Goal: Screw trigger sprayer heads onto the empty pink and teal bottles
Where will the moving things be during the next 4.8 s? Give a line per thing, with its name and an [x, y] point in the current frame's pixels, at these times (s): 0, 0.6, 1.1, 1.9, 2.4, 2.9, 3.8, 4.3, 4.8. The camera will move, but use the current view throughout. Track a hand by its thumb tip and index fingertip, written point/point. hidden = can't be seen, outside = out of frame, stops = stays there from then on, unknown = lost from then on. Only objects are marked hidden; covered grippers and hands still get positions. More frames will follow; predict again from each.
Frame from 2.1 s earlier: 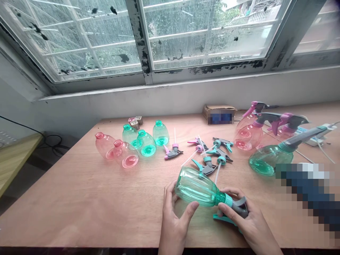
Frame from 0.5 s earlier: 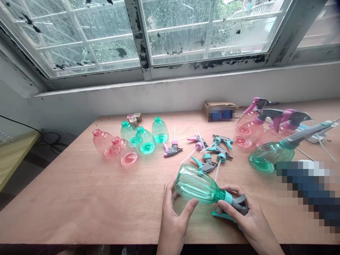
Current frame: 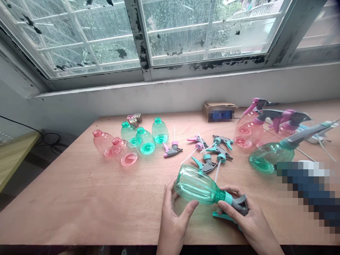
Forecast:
left hand: [194, 197]/[181, 181] [195, 199]/[180, 180] [193, 198]/[177, 178] [198, 204]/[182, 180] [193, 199]/[179, 177] stops

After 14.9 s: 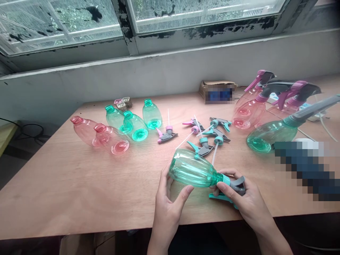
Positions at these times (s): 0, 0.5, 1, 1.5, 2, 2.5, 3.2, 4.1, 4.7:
left hand: [190, 182]/[176, 162] [192, 187]/[174, 163] [191, 185]/[173, 163] [192, 186]/[173, 164] [195, 189]/[174, 163] [190, 186]/[173, 163] [190, 184]/[176, 163] stops

